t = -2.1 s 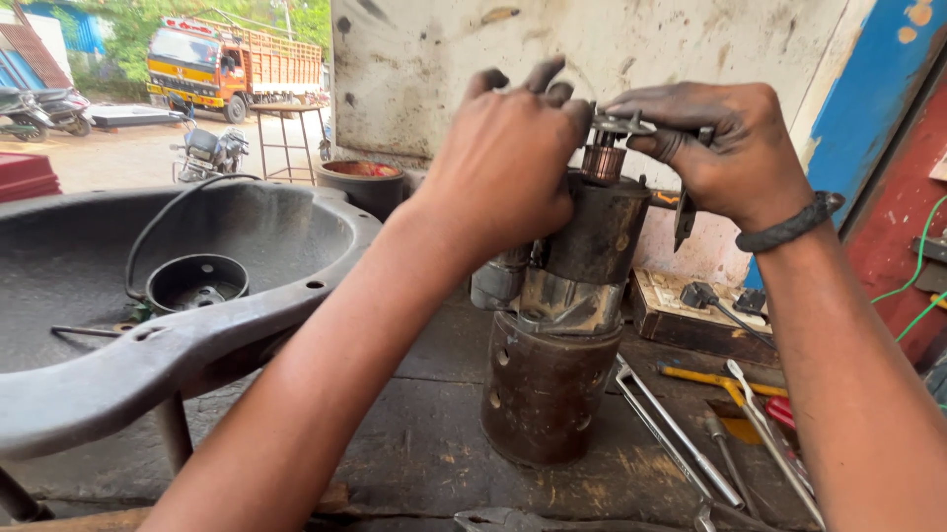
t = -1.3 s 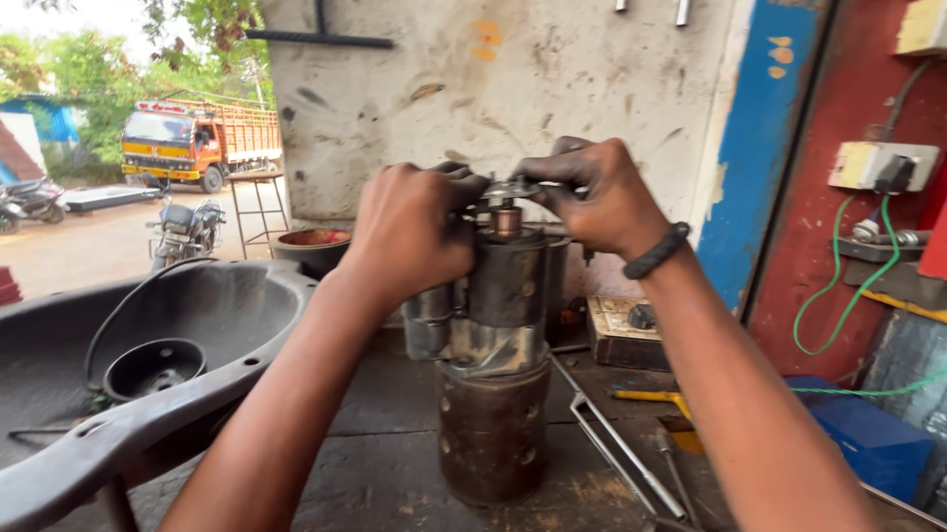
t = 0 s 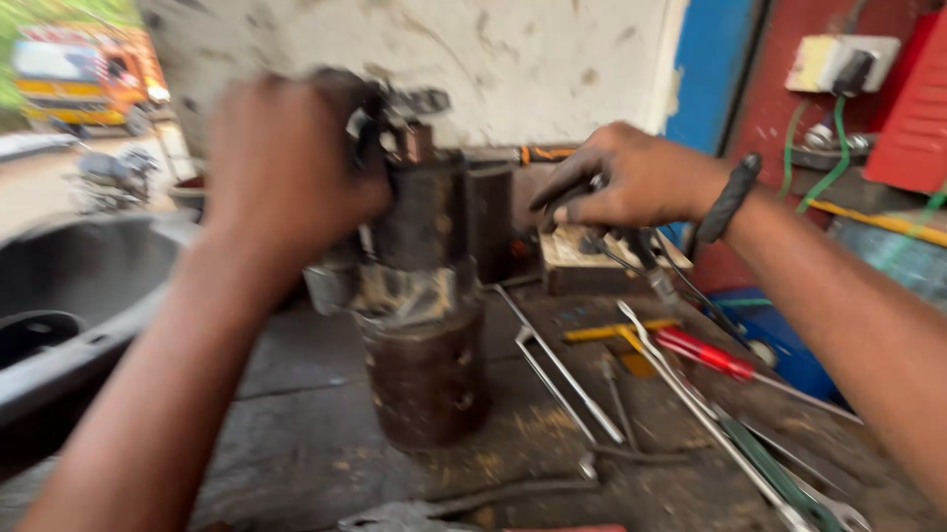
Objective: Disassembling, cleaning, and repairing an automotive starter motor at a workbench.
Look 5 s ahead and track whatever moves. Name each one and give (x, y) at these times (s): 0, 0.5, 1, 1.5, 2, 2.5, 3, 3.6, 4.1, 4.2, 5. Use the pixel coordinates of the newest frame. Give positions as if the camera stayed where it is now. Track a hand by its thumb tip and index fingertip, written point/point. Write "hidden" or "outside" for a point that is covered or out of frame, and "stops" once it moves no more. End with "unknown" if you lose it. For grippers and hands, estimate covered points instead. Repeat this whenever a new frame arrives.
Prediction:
starter motor with brush holder: (411, 219) (386, 235) (406, 285) (346, 265) (426, 269) (407, 264) (411, 241) (405, 250) (409, 254) (405, 250) (418, 257)
needle-nose pliers: (648, 266) (672, 421) (693, 442) (642, 460) stops
thin metal rod: hidden hidden outside outside outside outside (463, 480) (462, 180) (431, 160) (419, 151) (406, 147)
left hand: (364, 164)/(351, 134) (355, 146)/(355, 117) (428, 220)/(373, 129) (375, 243)/(346, 139) (459, 218)/(414, 126) (441, 191)/(424, 145) (446, 207)/(435, 112) (444, 209)/(428, 112) (448, 216)/(429, 104) (444, 212)/(425, 102) (448, 214)/(437, 123)
right hand: (560, 219)/(539, 201) (581, 340)/(599, 326) (629, 358)/(633, 344) (704, 380)/(670, 361) (664, 440)/(627, 408) outside (479, 523)/(485, 502) (563, 203)/(528, 163) (528, 179)/(519, 154) (514, 161)/(523, 157) (482, 170)/(488, 140)

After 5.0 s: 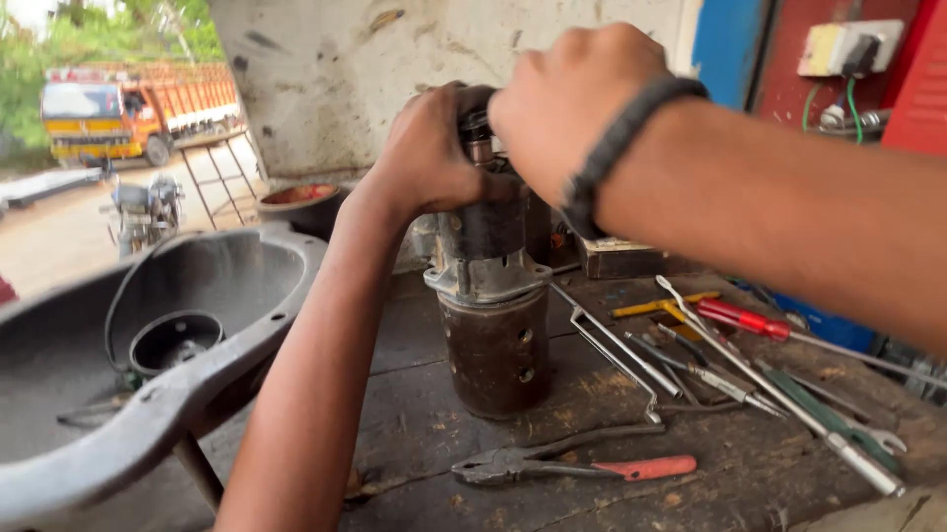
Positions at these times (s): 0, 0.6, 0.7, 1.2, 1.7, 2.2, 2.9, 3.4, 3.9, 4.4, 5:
starter motor with brush holder: (485, 229) (478, 221) (477, 217) (484, 221) (470, 237) (472, 227) (467, 239) (459, 247) (454, 232) (459, 224) (459, 225)
thin metal rod: (497, 117) (488, 116) (496, 111) (487, 119) (479, 126) (479, 143) (509, 133) (502, 132) (510, 125) (580, 135) (469, 60)
left hand: (513, 189)/(501, 113) (499, 173)/(489, 108) (511, 179)/(489, 103) (516, 173)/(483, 105) (496, 171)/(485, 108) (494, 176)/(478, 109) (505, 193)/(495, 128) (498, 194)/(489, 131) (492, 184)/(479, 128) (502, 167)/(488, 115) (466, 87)/(435, 3)
right hand: (545, 145)/(549, 122) (539, 152)/(544, 151) (545, 129)/(545, 139) (507, 121)/(498, 143) (488, 158)/(490, 146) (497, 157)/(494, 146) (545, 136)/(545, 114) (534, 119)/(534, 102) (555, 131)/(550, 123) (641, 152)/(659, 147) (472, 120)/(464, 94)

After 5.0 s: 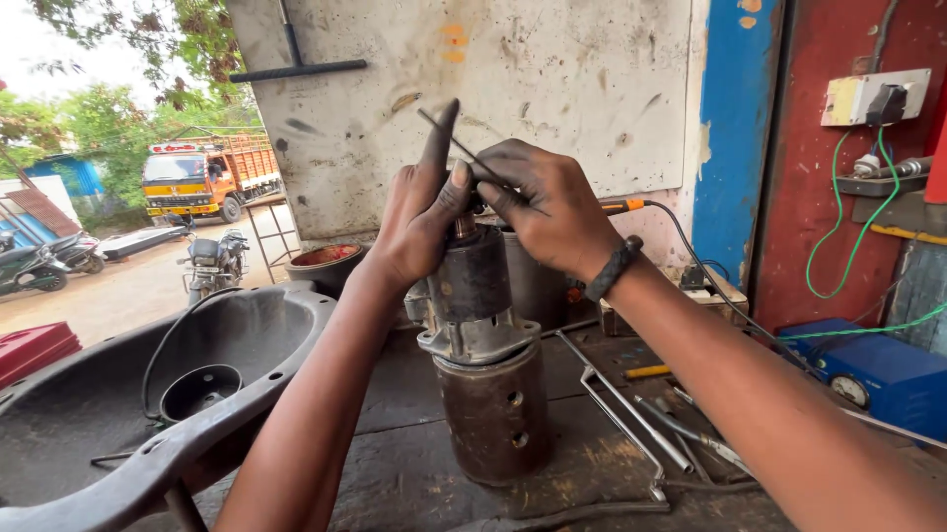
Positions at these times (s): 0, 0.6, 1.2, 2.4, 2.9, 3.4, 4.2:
starter motor with brush holder: (471, 288) (475, 280) (482, 286) (465, 273) (464, 281) (464, 273) (486, 250)
thin metal rod: (465, 151) hidden hidden (570, 139) (554, 173) hidden hidden
left hand: (470, 167)/(447, 94) (443, 155)/(416, 115) (458, 179)/(424, 125) (398, 146)/(418, 147) (479, 258)/(447, 161) (498, 254)/(425, 150) (495, 236)/(423, 132)
right hand: (480, 193)/(474, 170) (489, 278)/(475, 171) (490, 270)/(479, 195) (507, 162)/(485, 166) (485, 212)/(462, 178) (477, 211)/(464, 182) (527, 187)/(520, 172)

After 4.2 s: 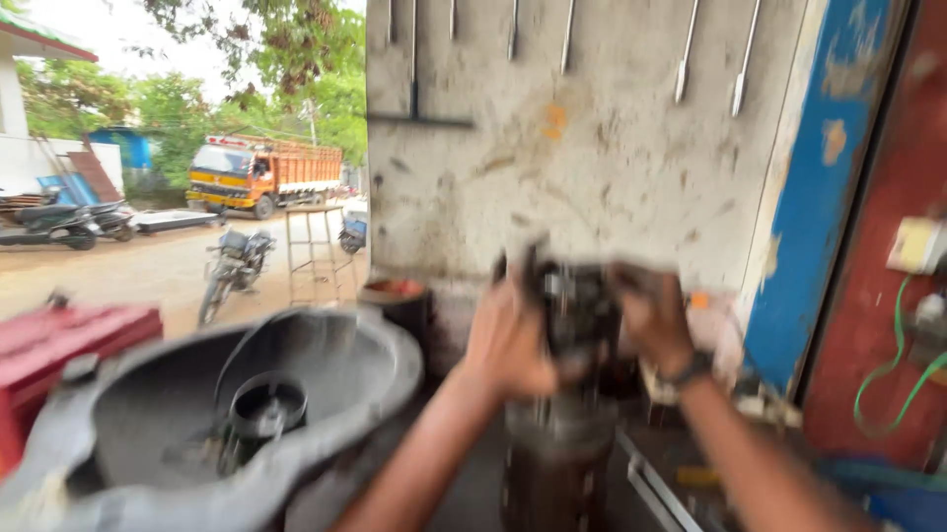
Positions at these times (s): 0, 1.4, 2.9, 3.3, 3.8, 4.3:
starter motor with brush holder: (571, 343) (598, 374) (620, 416) (610, 404) (612, 372) (621, 384)
thin metal rod: hidden (622, 372) (642, 388) (640, 372) (625, 430) (611, 483)
left hand: (600, 352)/(544, 241) (571, 312)/(538, 279) (583, 373)/(549, 361) (550, 344)/(531, 319) (543, 291)/(549, 262) (558, 293)/(556, 267)
right hand: (615, 285)/(609, 269) (645, 347)/(599, 273) (602, 349)/(608, 286) (594, 322)/(611, 285) (772, 482)/(676, 366) outside/(652, 490)

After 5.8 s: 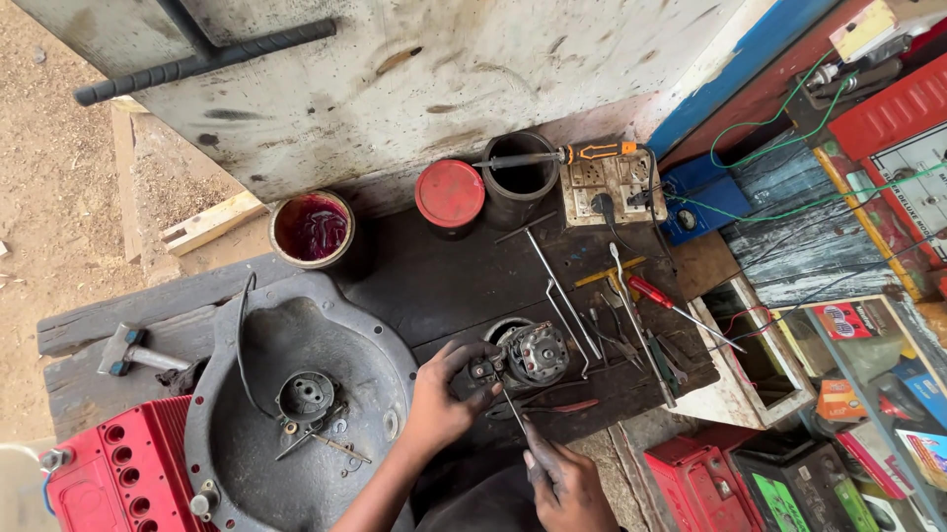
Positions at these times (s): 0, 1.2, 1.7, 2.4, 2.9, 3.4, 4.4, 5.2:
starter motor with brush holder: (527, 358) (524, 346) (522, 348) (523, 344) (527, 338) (522, 339) (522, 342) (530, 344)
thin metal rod: (516, 414) (528, 397) (520, 397) (523, 389) (520, 392) (529, 383) (513, 375) (537, 404)
left hand: (498, 388)/(493, 351) (495, 379)/(485, 342) (487, 371)/(484, 344) (499, 378)/(488, 343) (495, 376)/(488, 336) (497, 369)/(487, 341) (501, 371)/(488, 340) (498, 380)/(485, 332)
right hand: (529, 457)/(526, 417) (538, 422)/(533, 399) (543, 423)/(542, 404) (552, 434)/(550, 404) (541, 425)/(537, 405) (553, 414)/(553, 396) (542, 411)/(529, 383) (561, 424)/(557, 410)

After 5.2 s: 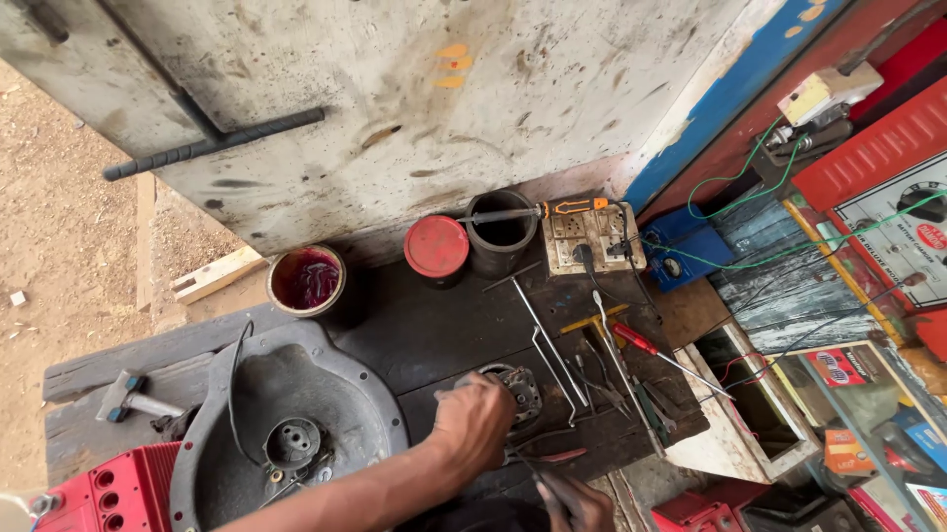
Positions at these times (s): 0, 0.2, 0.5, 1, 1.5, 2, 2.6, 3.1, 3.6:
starter motor with brush holder: (515, 393) (517, 389) (505, 384) (504, 399) (508, 398) (509, 401) (506, 398) (491, 394) (484, 390)
left hand: (483, 428)/(473, 379) (485, 422)/(469, 390) (465, 416)/(456, 377) (481, 417)/(470, 397) (477, 429)/(468, 404) (486, 420)/(473, 402) (490, 401)/(467, 389) (476, 391)/(472, 370) (479, 400)/(471, 378)
right hand: (547, 484)/(544, 469) (593, 499)/(591, 483) (525, 406)/(548, 348) (501, 425)/(509, 366) (508, 423)/(499, 368) (514, 432)/(497, 378) (515, 419)/(496, 371) (497, 408)/(494, 366) (496, 408)/(483, 349)

